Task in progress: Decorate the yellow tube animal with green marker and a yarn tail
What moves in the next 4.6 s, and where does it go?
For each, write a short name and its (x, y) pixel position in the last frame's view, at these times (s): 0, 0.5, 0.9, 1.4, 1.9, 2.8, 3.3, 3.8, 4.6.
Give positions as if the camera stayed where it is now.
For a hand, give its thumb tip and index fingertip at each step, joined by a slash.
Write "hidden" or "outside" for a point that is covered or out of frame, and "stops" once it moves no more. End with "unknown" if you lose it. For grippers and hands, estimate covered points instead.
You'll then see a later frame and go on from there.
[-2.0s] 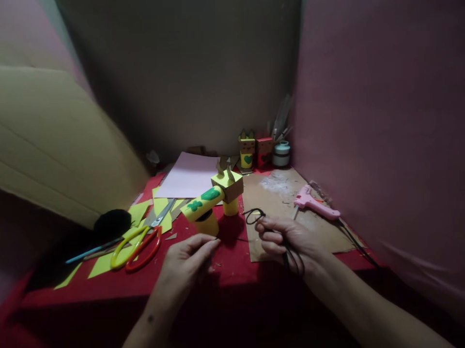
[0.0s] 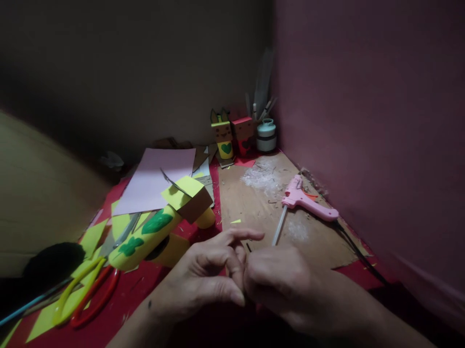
looped black yarn bundle: hidden hidden hidden hidden hidden hidden (234, 269) (237, 256) (243, 258)
left hand: (252, 297)/(244, 301) (238, 279)/(235, 289) (234, 288)/(226, 302) (226, 294)/(223, 308) (241, 278)/(243, 271) (229, 273)/(233, 288) (227, 246)/(237, 257) (233, 228)/(241, 240) (237, 210)/(245, 215)
right hand: (251, 290)/(256, 313) (240, 293)/(251, 305) (237, 307)/(243, 334) (242, 320)/(254, 347) (243, 331)/outside (242, 319)/(248, 338) (236, 257)/(245, 238) (249, 217)/(240, 212) (235, 249)/(214, 228)

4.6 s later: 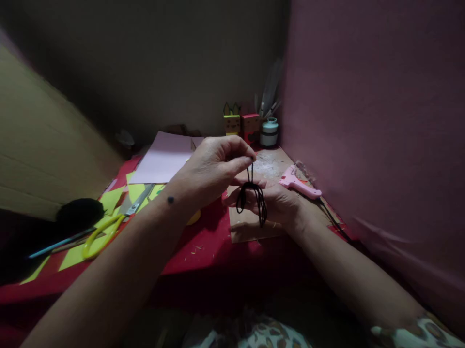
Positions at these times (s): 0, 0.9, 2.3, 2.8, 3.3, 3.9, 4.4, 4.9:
looped black yarn bundle: (252, 197) (252, 196) (254, 214) stops
left hand: (253, 161)/(259, 163) (246, 160)/(251, 163) (243, 175)/(248, 179) (239, 172)/(239, 174) (235, 174)/(234, 175) (233, 180)/(226, 176) (236, 190)/(235, 197) (236, 189)/(240, 191)
right hand: (246, 195)/(230, 183) (244, 199)/(236, 197) (240, 185)/(236, 193) (243, 179)/(243, 191) (244, 176)/(252, 186) (247, 176)/(257, 187) (247, 181)/(256, 188) (244, 190)/(252, 193)

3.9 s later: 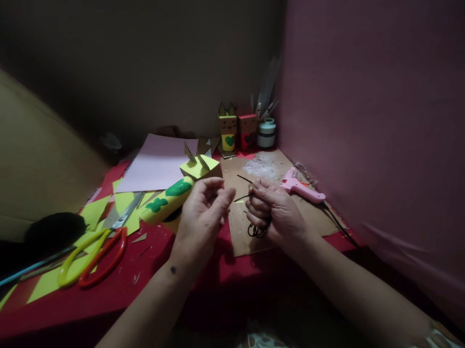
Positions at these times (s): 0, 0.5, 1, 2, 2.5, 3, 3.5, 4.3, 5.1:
looped black yarn bundle: (257, 224) (258, 224) (259, 226) (257, 236) (255, 224) (253, 225) (245, 214) stops
left hand: (235, 188)/(226, 183) (237, 198)/(236, 207) (237, 197)/(243, 200) (244, 193)/(233, 207) (246, 211)/(238, 218) (241, 208)/(238, 213) (241, 210)/(239, 215) (238, 201)/(237, 214) (236, 204)/(235, 213)
right hand: (250, 183)/(261, 195) (250, 188)/(259, 195) (246, 198)/(255, 202) (236, 210)/(240, 213) (239, 201)/(252, 208) (240, 205)/(246, 205) (238, 201)/(244, 208) stops

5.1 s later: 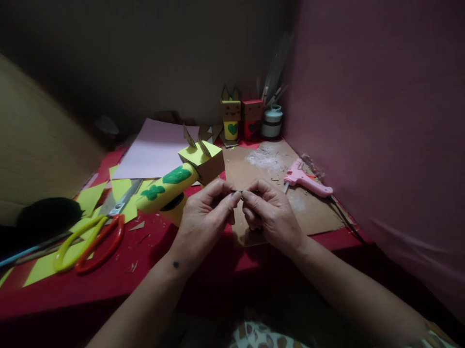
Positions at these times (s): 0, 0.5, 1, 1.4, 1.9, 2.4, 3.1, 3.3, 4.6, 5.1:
looped black yarn bundle: (247, 203) (253, 212) (253, 208) (251, 212) (245, 207) (247, 213) (249, 217) stops
left hand: (239, 195)/(237, 205) (238, 193)/(240, 198) (241, 209)/(243, 217) (236, 207)/(238, 217) (240, 189)/(230, 193) (254, 194)/(253, 202) (246, 185)/(242, 190) (245, 185)/(242, 189) (244, 193)/(242, 187) (244, 186)/(243, 177)
right hand: (241, 191)/(247, 202) (245, 185)/(247, 200) (255, 177)/(257, 191) (256, 177)/(255, 191) (247, 171)/(252, 185) (236, 180)/(250, 190) (236, 196)/(240, 197) (238, 197)/(246, 197) (241, 208)/(244, 210) (236, 211)/(239, 212)

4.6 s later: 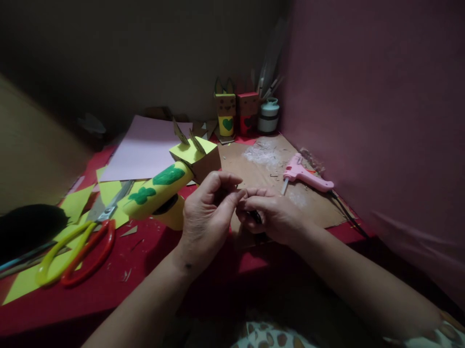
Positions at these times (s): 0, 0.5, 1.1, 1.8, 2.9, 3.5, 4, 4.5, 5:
looped black yarn bundle: (254, 216) (251, 218) (254, 209) (254, 208) (252, 205) (251, 205) (253, 206) (255, 206) (263, 202)
left hand: (243, 192)/(241, 185) (243, 184)/(241, 175) (250, 193)/(240, 208) (249, 199)/(246, 206) (236, 195)/(239, 201) (248, 195)/(245, 209) (235, 194)/(238, 198) (241, 197)/(235, 204) (252, 218)/(249, 234)
right hand: (240, 208)/(244, 210) (236, 211)/(238, 213) (241, 194)/(247, 202) (243, 197)/(249, 200) (244, 191)/(251, 199) (243, 192)/(252, 198) (244, 191)/(253, 196) (246, 188)/(255, 193) (254, 179)/(265, 186)

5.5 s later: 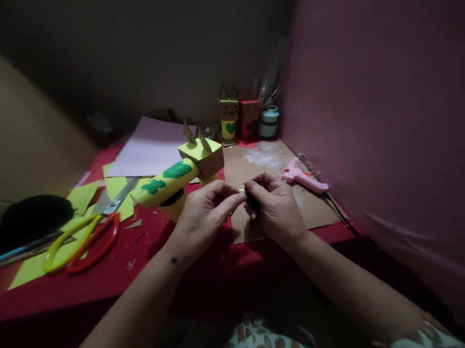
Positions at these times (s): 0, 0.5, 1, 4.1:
looped black yarn bundle: (252, 203) (243, 220) (237, 231) (255, 203)
left hand: (244, 195)/(240, 201) (240, 200)/(235, 209) (229, 236)/(234, 233) unknown
right hand: (243, 180)/(251, 188) (230, 190)/(237, 194) (245, 215)/(232, 242) (257, 213)/(251, 221)

